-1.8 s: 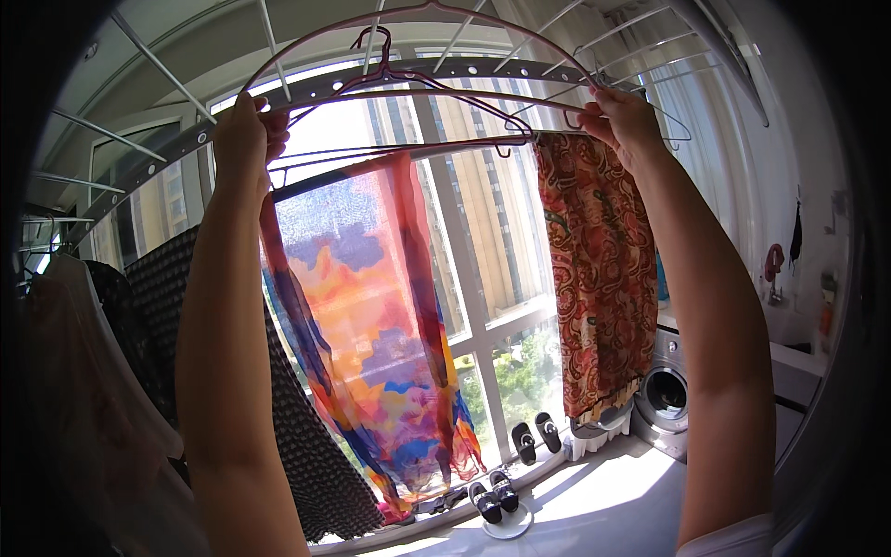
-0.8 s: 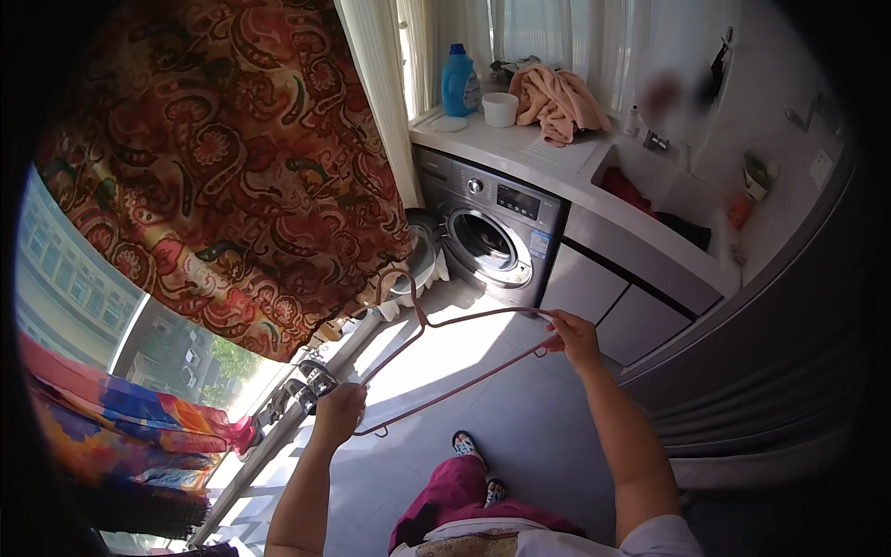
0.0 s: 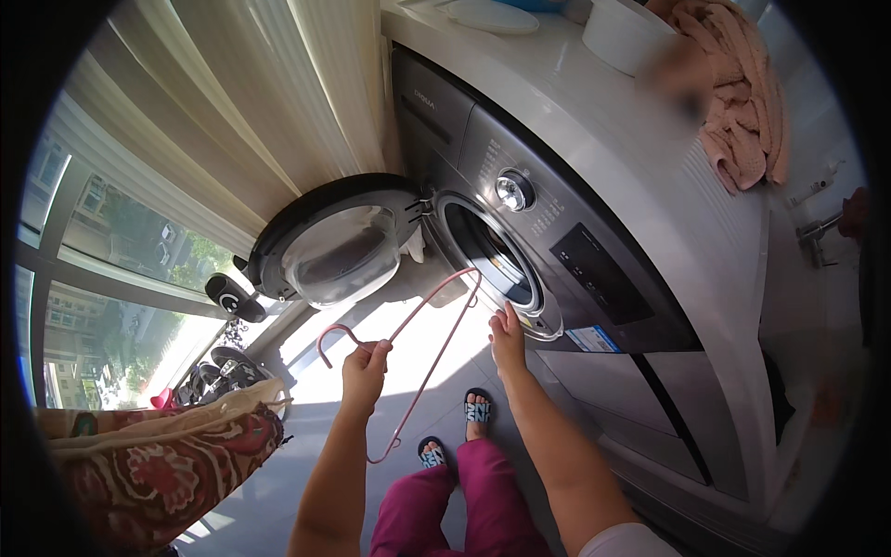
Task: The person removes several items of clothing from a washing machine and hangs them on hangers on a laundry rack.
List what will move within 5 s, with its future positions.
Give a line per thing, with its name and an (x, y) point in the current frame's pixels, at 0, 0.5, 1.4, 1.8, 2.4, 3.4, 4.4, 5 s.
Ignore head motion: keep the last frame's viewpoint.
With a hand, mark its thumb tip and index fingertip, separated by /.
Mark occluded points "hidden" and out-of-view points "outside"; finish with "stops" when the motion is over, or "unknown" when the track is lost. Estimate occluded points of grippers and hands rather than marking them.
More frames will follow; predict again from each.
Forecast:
large light pink hanger: (408, 355) (438, 289) (473, 260) (456, 258) (459, 261) (374, 386) outside hidden
pink patterned blouse: hidden hidden (489, 255) (478, 266) (454, 302) (442, 395) outside hidden
left hand: (386, 342)/(390, 352) (427, 287)/(428, 290) (475, 242)/(478, 249) (459, 277)/(465, 272) (438, 301)/(445, 293) (372, 422)/(374, 414) outside unknown
right hand: (492, 317)/(504, 303) (491, 232)/(495, 224) (483, 262)/(482, 258) (506, 250)/(488, 242) (449, 335)/(444, 311) (524, 425)/(520, 369) (518, 543)/(480, 545) unknown

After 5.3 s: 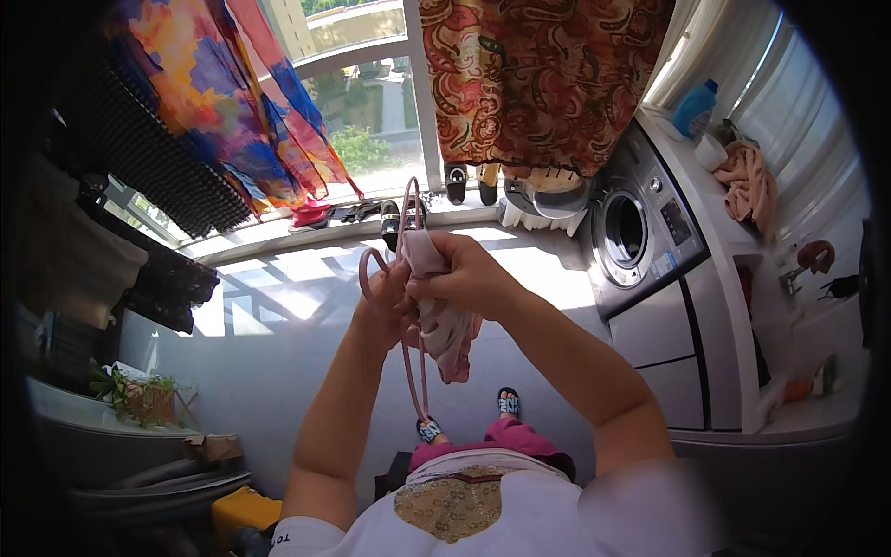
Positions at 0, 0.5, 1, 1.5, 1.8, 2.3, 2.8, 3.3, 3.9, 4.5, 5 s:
large light pink hanger: (409, 295) (325, 250) (309, 230) (336, 271) (377, 292) (357, 252) (355, 262) (346, 346) (413, 294) (314, 305) (222, 238)
pink patterned blouse: (444, 313) (396, 317) (371, 312) (414, 304) (427, 311) (429, 308) (430, 308) (475, 267) (455, 282) (414, 315) (348, 257)
left hand: (403, 261)/(418, 264) (332, 250)/(336, 243) (272, 245)/(286, 244) (348, 298)/(355, 288) (368, 301)/(368, 271) (385, 284)/(377, 288) (366, 284)/(358, 291) (326, 326)/(338, 350) (401, 252)/(413, 267) (309, 272)/(311, 279) (236, 146)/(225, 173)
right hand: (413, 288)/(407, 263) (433, 370)/(425, 355) (412, 299)/(408, 291) (426, 209)/(410, 217) (408, 235)/(396, 244) (440, 229)/(441, 215) (424, 239)/(427, 243) (464, 165)/(457, 165) (414, 241)/(411, 234) (385, 210)/(383, 213) (276, 116)/(268, 116)

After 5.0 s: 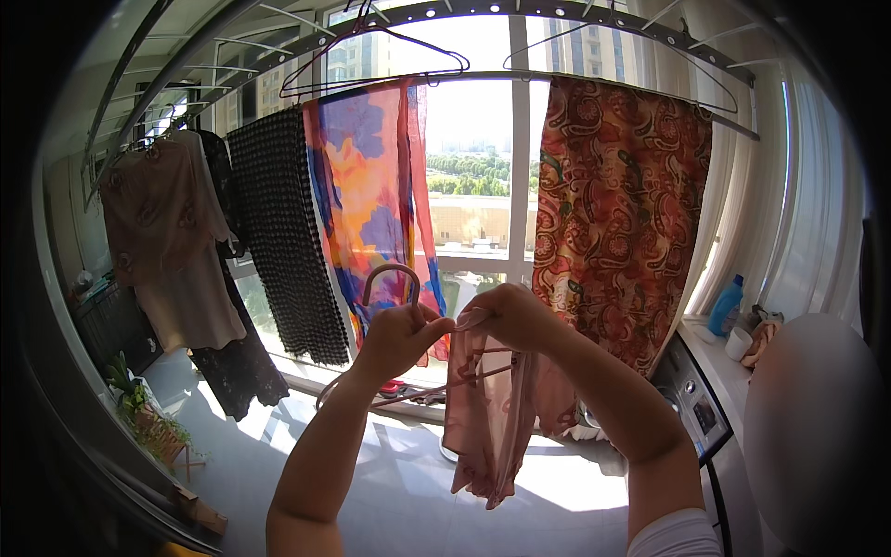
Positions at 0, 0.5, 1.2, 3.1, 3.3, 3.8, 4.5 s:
large light pink hanger: (418, 368) (444, 228) (408, 136) (362, 64) (367, 32) (349, 45) (330, 72)
dark red hanger: (372, 58) (372, 58) (372, 58) (364, 56) (381, 45) (414, 61) (438, 115)
pink patterned blouse: (494, 404) (541, 334) (518, 236) (499, 232) (495, 231) (509, 256) (520, 316)
left hand: (452, 323)/(430, 332) (396, 194)/(404, 215) (367, 93)/(368, 94) (362, 1)/(354, 16) outside outside (449, 158)/(450, 146)
right hand: (478, 316)/(470, 314) (600, 155)/(594, 168) (486, 74)/(494, 68) (511, 67)/(519, 68) (520, 84)/(527, 89) (543, 117)/(549, 119) (569, 192)/(569, 194)

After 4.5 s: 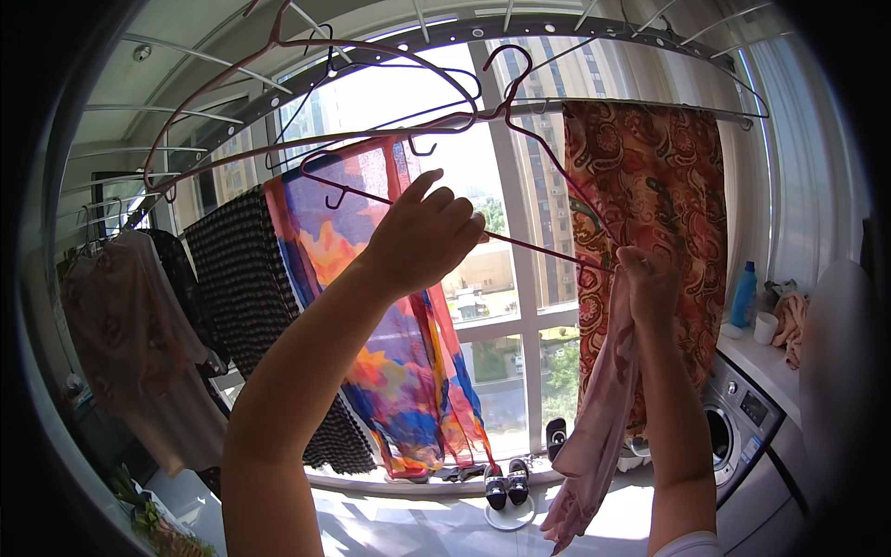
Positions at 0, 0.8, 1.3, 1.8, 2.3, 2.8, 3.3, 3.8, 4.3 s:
dark red hanger: (480, 178) (469, 369) (405, 466) (457, 490) (442, 478) (500, 473) (507, 466) stops
pink patterned blouse: (599, 411) (612, 432) (559, 432) (498, 501) (483, 516) (500, 501) (491, 494) (501, 494) (492, 492)
left hand: (479, 237)/(481, 220) (460, 340)/(442, 335) (377, 431)/(378, 452) (457, 455)/(453, 468) (444, 511)/(450, 506) (447, 478)/(452, 479) (455, 478)/(441, 463) (447, 465)/(447, 465) (453, 449)/(458, 446)
right hand: (625, 249)/(623, 251) (595, 343)/(595, 337) (544, 359)/(542, 366) (459, 458)/(466, 458) (437, 447)/(495, 453) (523, 440)/(565, 441) (517, 430)/(546, 449) (534, 418)/(541, 419) (512, 478)/(521, 458)

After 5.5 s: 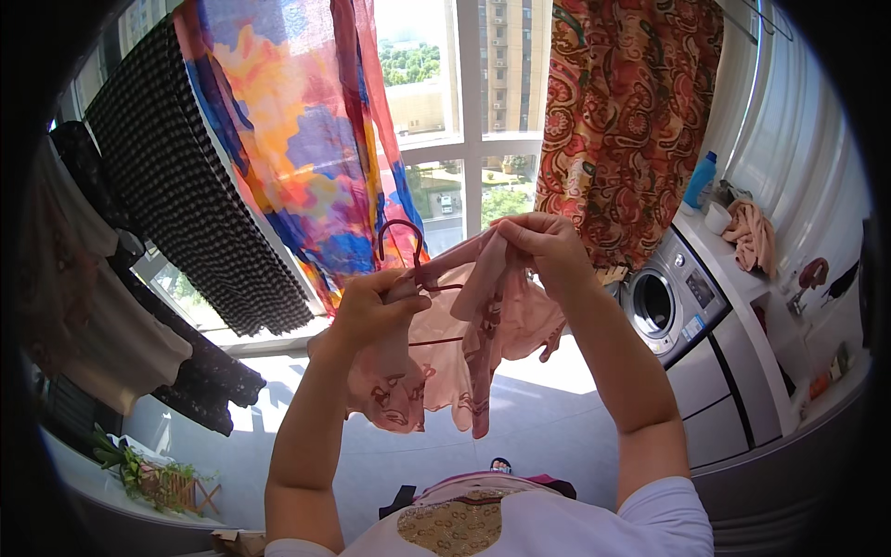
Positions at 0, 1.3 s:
dark red hanger: (418, 309) (439, 333)
pink patterned blouse: (452, 334) (445, 359)
left hand: (423, 300)/(422, 284) (413, 289)/(409, 304)
right hand: (492, 233)/(481, 234) (459, 294)/(459, 299)

